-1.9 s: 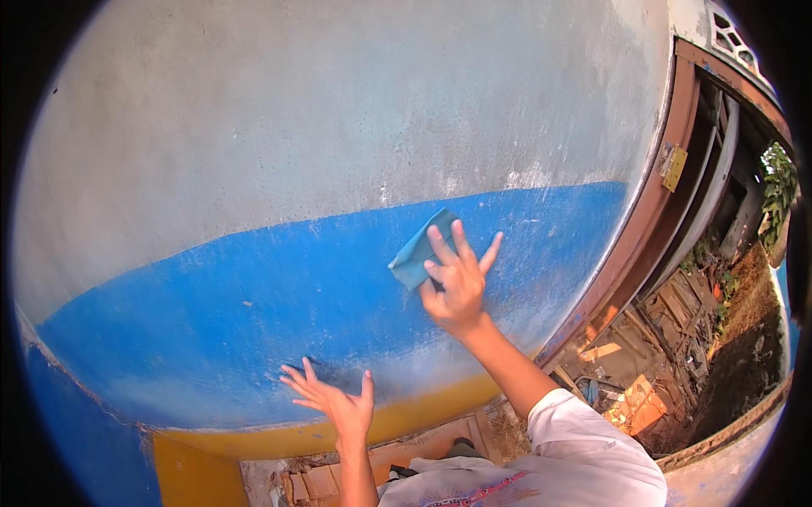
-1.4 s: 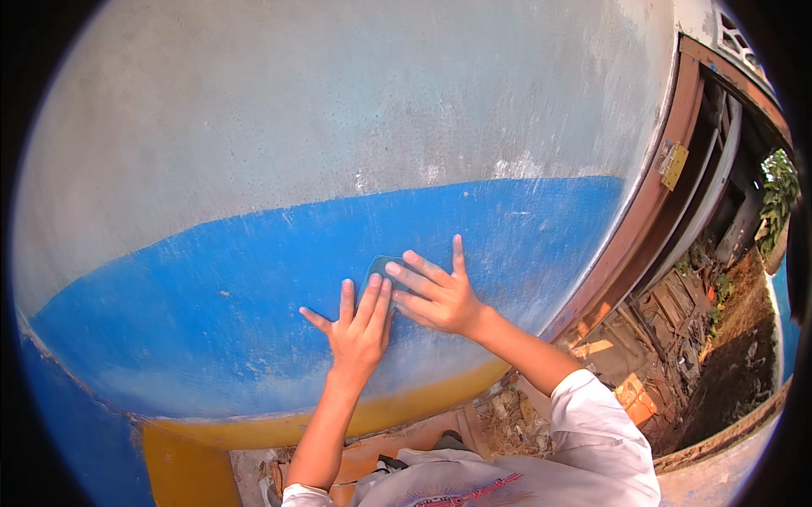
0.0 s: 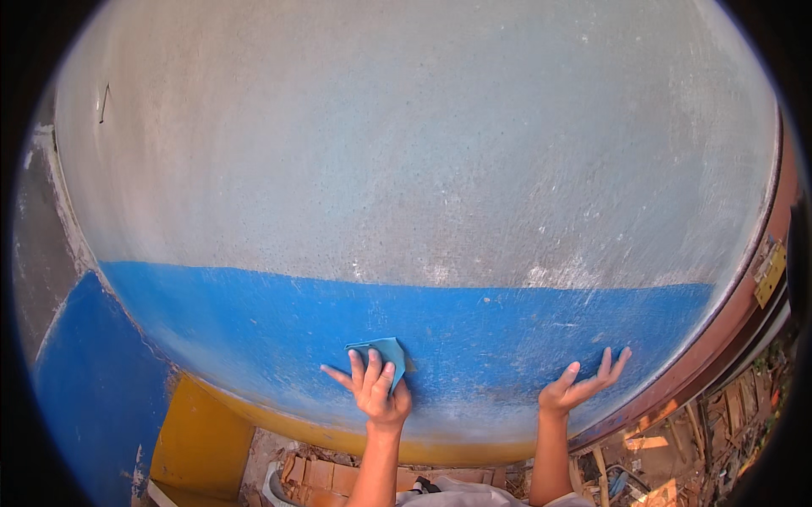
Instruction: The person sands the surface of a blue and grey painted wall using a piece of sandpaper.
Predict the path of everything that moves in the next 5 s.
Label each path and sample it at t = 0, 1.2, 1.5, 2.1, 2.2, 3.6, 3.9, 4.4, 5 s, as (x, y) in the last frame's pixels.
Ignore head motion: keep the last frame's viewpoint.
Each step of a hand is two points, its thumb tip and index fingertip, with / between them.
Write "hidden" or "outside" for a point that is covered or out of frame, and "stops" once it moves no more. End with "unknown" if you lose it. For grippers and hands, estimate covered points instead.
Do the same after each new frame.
folded blue sandpaper: (382, 360) (472, 347) (400, 324) (390, 378) (360, 379) (269, 306) (271, 334) (292, 291) (388, 339)
left hand: (385, 366)/(391, 359) (459, 368)/(466, 356) (411, 354)/(417, 341) (397, 387)/(400, 377) (373, 383)/(373, 373) (298, 331)/(290, 320) (299, 344)/(295, 335) (305, 321)/(304, 314) (393, 364)/(395, 360)

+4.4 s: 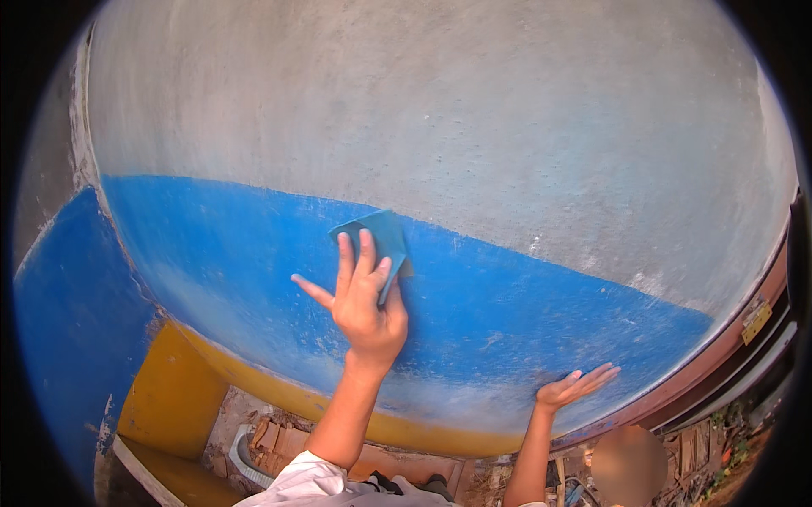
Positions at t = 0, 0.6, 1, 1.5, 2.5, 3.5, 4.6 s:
folded blue sandpaper: (377, 246) (471, 314) (440, 329) (413, 310) (395, 272) (548, 346) (527, 301)
left hand: (384, 283)/(389, 275) (470, 339)/(479, 335) (434, 339)/(439, 340) (424, 336)/(430, 336) (408, 317)/(409, 307) (530, 367)/(543, 360) (540, 331)/(555, 323)

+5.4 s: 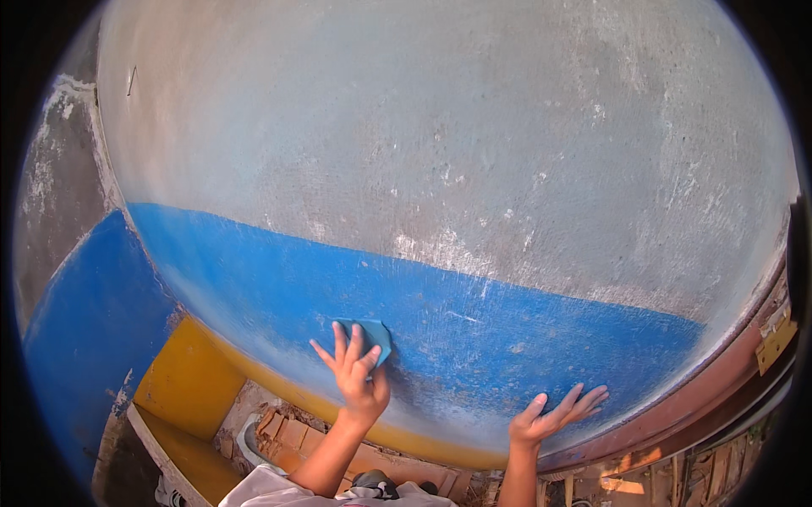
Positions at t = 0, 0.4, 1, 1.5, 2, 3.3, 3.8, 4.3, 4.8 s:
folded blue sandpaper: (367, 341) (336, 336) (272, 265) (273, 295) (206, 267) (290, 294) (252, 277) (258, 251) (329, 285)
left hand: (382, 363)/(387, 359) (346, 349)/(345, 345) (275, 290)/(276, 284) (263, 306)/(264, 300) (224, 281)/(222, 272) (286, 309)/(286, 306) (270, 291)/(267, 290) (261, 279)/(257, 276) (303, 296)/(301, 297)
right hand: (546, 398)/(582, 383) (550, 395)/(585, 380) (469, 403)/(515, 385) (435, 380)/(476, 373) (422, 377)/(473, 378) (427, 384)/(467, 376) (471, 380)/(527, 373) (478, 382)/(528, 374) (484, 381)/(530, 373)

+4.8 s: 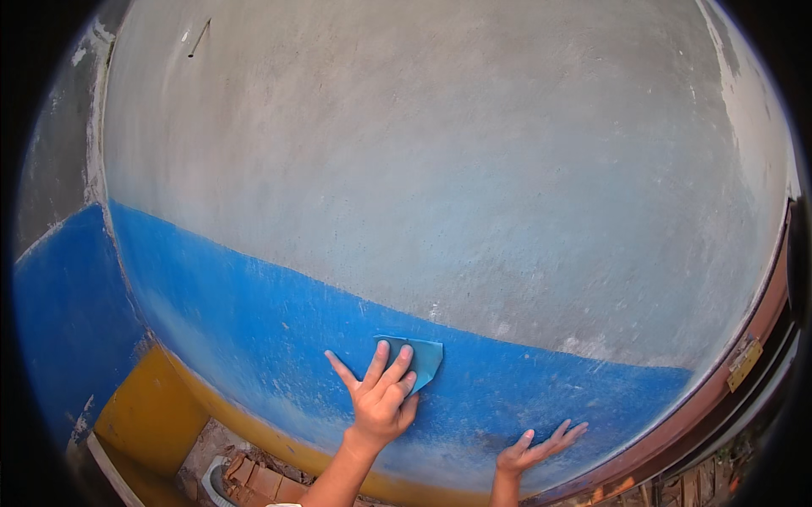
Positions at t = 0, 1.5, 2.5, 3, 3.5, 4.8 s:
folded blue sandpaper: (412, 360) (269, 350) (345, 333) (388, 401) (365, 389) (503, 408)
left hand: (379, 371)/(379, 372) (287, 371)/(288, 365) (326, 358)/(328, 355) (374, 417)/(380, 415) (372, 403)/(377, 402) (505, 420)/(509, 421)

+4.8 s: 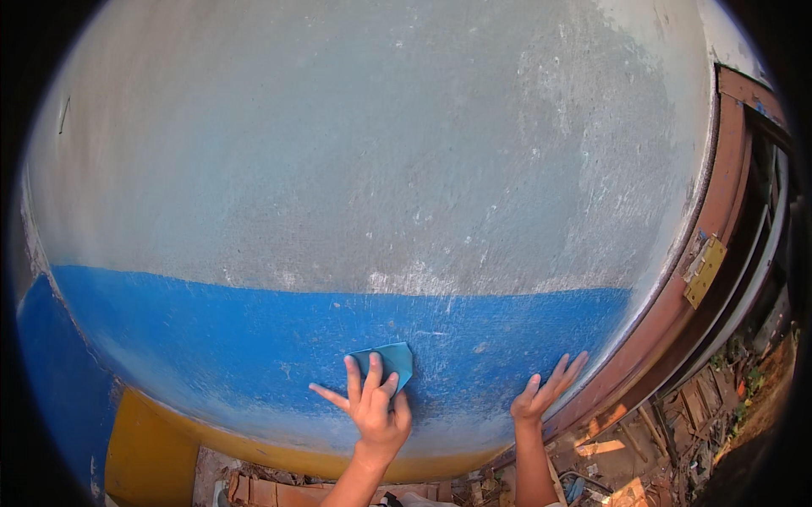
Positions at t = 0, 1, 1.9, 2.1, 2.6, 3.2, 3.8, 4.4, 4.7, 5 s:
folded blue sandpaper: (386, 365) (328, 341) (261, 337) (339, 371) (279, 375) (192, 354) (185, 327) (180, 360) (255, 359) (157, 298)
left hand: (394, 378)/(395, 379) (353, 358)/(347, 355) (286, 362)/(280, 359) (339, 391)/(338, 391) (286, 393)/(280, 387) (212, 366)/(207, 359) (194, 348)/(191, 339) (191, 370)/(189, 366) (245, 379)/(246, 377) (175, 326)/(169, 320)
right hand: (540, 372)/(569, 349) (532, 382)/(560, 359) (540, 379)/(567, 358) (539, 379)/(566, 358) (407, 391)/(438, 368) (379, 379)/(412, 352) unknown

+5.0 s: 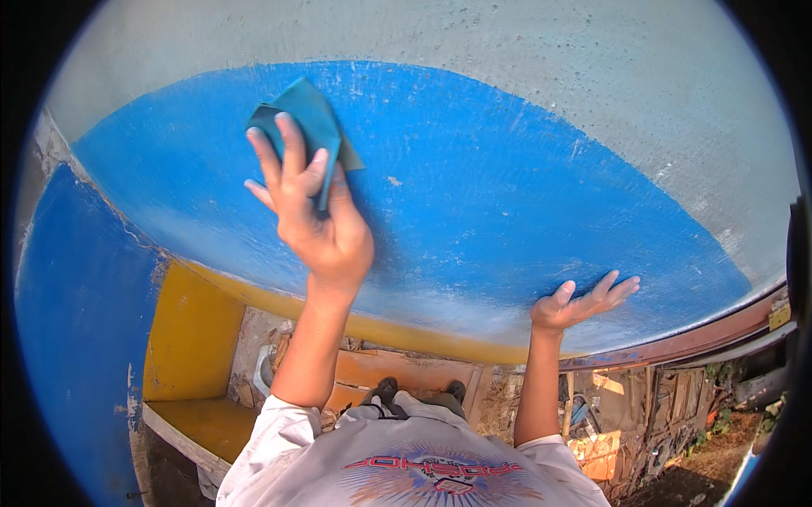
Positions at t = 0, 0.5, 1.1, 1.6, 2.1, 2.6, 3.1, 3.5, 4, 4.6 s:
folded blue sandpaper: (302, 133) (406, 194) (327, 239) (293, 176) (388, 162) (468, 151) (533, 199) (603, 225) (620, 265) (603, 272)
left hand: (334, 183)/(332, 172) (402, 228)/(414, 220) (340, 256)/(343, 246) (326, 203)/(330, 193) (399, 205)/(414, 193) (454, 193)/(467, 182) (529, 236)/(547, 229) (590, 254)/(607, 254) (606, 289)/(620, 289) (605, 285)/(618, 284)

